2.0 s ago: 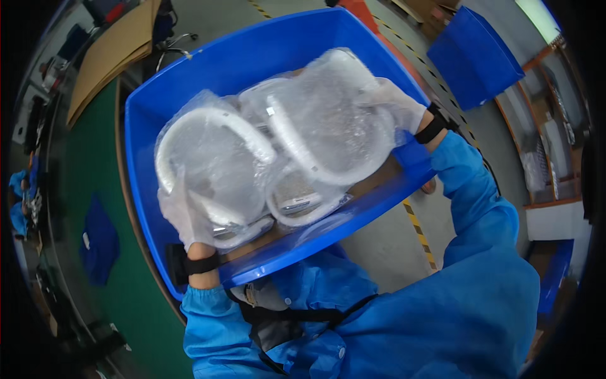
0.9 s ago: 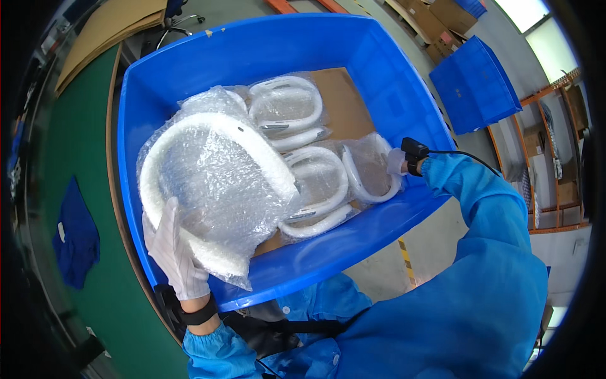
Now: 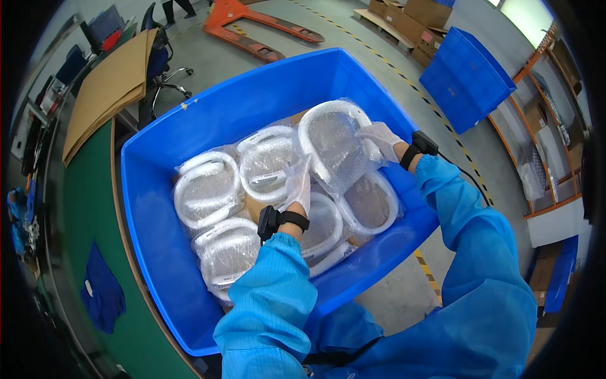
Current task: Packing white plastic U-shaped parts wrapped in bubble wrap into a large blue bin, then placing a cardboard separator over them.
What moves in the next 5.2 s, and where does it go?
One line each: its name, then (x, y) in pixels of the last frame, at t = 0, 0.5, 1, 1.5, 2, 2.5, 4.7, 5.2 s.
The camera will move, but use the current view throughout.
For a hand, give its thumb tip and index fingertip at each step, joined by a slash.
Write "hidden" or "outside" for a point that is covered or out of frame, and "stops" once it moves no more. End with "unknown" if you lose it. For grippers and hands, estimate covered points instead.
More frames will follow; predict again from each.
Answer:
bubble-wrapped white U-shaped part: (336, 144) (334, 161) (333, 148) (337, 134) (328, 134) stops
brown cardboard separator sheet: (109, 83) (109, 83) (109, 83) (109, 83) (109, 83) (109, 83) (48, 138) (76, 178)
bubble-wrapped white U-shaped part: hidden hidden hidden hidden hidden hidden outside (101, 349)
left hand: (304, 171)/(304, 158) (302, 153)/(298, 146) (284, 146)/(286, 143) (339, 191)/(338, 170) (342, 184)/(333, 165) (321, 200)/(316, 177) outside (119, 371)/(122, 371)
right hand: (362, 142)/(360, 137) (352, 155)/(352, 144) (348, 127)/(353, 126) (341, 117)/(353, 115) (329, 121)/(344, 116) (330, 143)/(333, 122) (129, 29)/(149, 33) (222, 26)/(226, 30)

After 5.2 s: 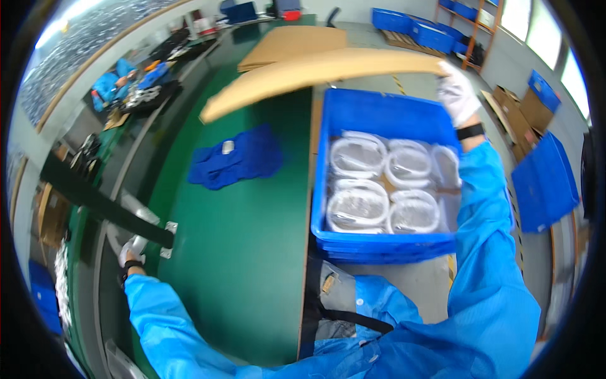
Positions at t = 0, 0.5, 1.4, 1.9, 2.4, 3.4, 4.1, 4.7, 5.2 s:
brown cardboard separator sheet: (322, 72) (461, 197) (492, 174) (440, 197) (434, 215) (393, 186) (400, 186) (388, 182) (388, 182)
bubble-wrapped white U-shaped part: (131, 223) (137, 210) (94, 268) (100, 317) (135, 312) (254, 295) (329, 162) (358, 156) (361, 176)
left hand: (130, 251)/(132, 254) (129, 250)/(125, 245) (118, 289)/(115, 287) (171, 321)/(168, 315) (209, 333)/(205, 321) (251, 344)/(242, 334) (307, 189)/(309, 191) (345, 164)/(344, 168) (338, 181)/(330, 173)
right hand: (441, 66)/(443, 69) (425, 272)/(411, 258) (495, 198)/(471, 201) (328, 226)/(302, 244) (442, 279)/(426, 278) (406, 218)/(403, 181) (391, 216)/(393, 182) (434, 238)/(441, 199) (372, 183)/(369, 191)

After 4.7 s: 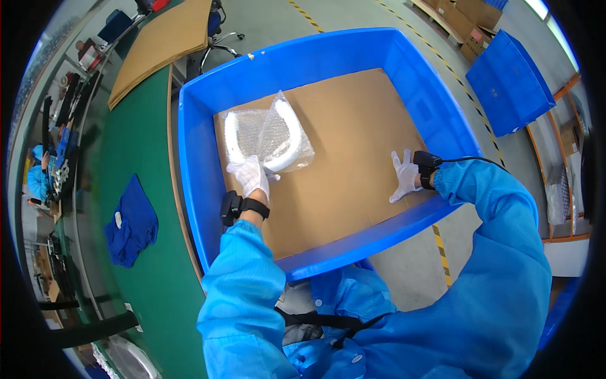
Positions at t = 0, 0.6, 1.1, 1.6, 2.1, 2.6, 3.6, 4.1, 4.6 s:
bubble-wrapped white U-shaped part: (267, 137) (283, 154) (270, 155) (258, 127) (246, 144) (236, 158) (242, 161) stops
bubble-wrapped white U-shaped part: (133, 360) (133, 360) (133, 360) (133, 360) (117, 326) (126, 340) (176, 373) (177, 368) (181, 371)
left hand: (250, 158)/(254, 161) (258, 171)/(248, 162) (278, 222)/(275, 219) (294, 242)/(294, 231) (122, 342)/(131, 341) (145, 349)/(145, 350) outside/(200, 373) outside outside
right hand: (394, 201)/(394, 151) (293, 164)/(297, 170) (274, 193)/(271, 171) (251, 159)/(258, 151) (277, 158)/(275, 136) (272, 160)/(268, 140) (200, 347)/(199, 341) (204, 336)/(198, 323) (214, 335)/(199, 332)

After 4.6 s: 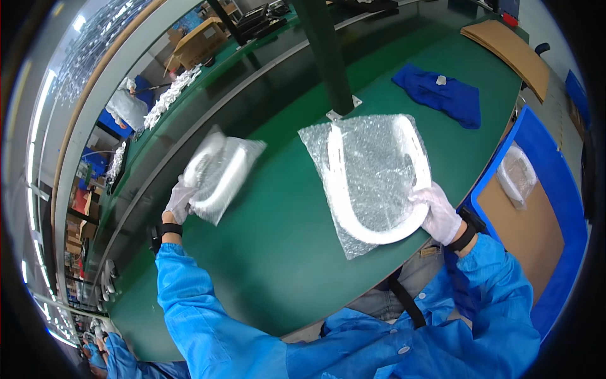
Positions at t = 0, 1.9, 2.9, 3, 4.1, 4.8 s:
bubble-wrapped white U-shaped part: (369, 182) (388, 188) (365, 208) (366, 208) (367, 210) (357, 221)
bubble-wrapped white U-shaped part: (222, 174) (318, 235) (316, 226) (316, 226) (319, 226) (314, 228)
left hand: (193, 193)/(194, 182) (311, 150)/(305, 152) (351, 246)/(360, 250) (351, 245)/(360, 251) (378, 272)/(360, 232) (339, 239)/(308, 203)
right hand: (414, 208)/(410, 192) (428, 211)/(421, 190) (404, 213)/(403, 212) (404, 212)/(402, 211) (405, 254)/(407, 249) (361, 209)/(379, 161)

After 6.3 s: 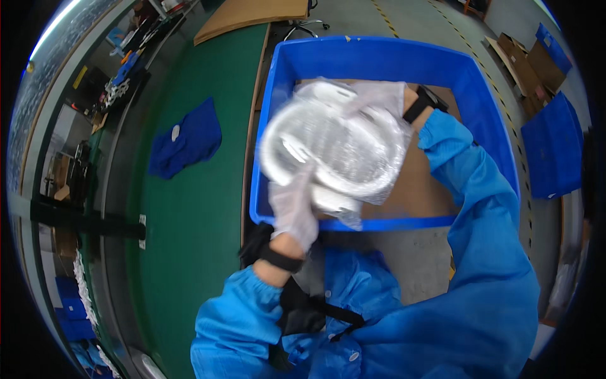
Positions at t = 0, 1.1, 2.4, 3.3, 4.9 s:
bubble-wrapped white U-shaped part: (348, 144) (342, 180) (334, 173) (277, 211) (277, 211)
bubble-wrapped white U-shaped part: (314, 159) (329, 189) (325, 188) (268, 233) (268, 233)
bubble-wrapped white U-shaped part: (147, 366) (147, 366) (147, 366) (138, 308) (134, 322)
left hand: (324, 179)/(310, 165) (337, 221)/(340, 180) (206, 265)/(203, 238) (151, 330)/(152, 331) (169, 330)/(169, 322)
right hand: (359, 121)/(347, 116) (329, 167)/(329, 154) (335, 185)/(329, 153) (173, 305)/(165, 294) (165, 306)/(166, 306)

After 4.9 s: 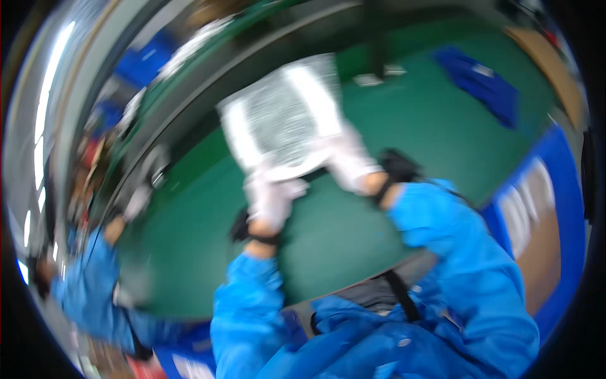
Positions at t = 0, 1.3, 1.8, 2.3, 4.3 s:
bubble-wrapped white U-shaped part: (282, 118) (250, 150) (244, 134) (271, 128) (548, 197)
left hand: (273, 165)/(279, 158) (281, 176)/(278, 166) (276, 188)/(268, 177) (263, 198)/(263, 194) (513, 208)/(515, 202)
right hand: (315, 144)/(315, 146) (329, 141)/(323, 131) (312, 152)/(313, 134) (294, 156)/(294, 139) (548, 220)/(551, 213)

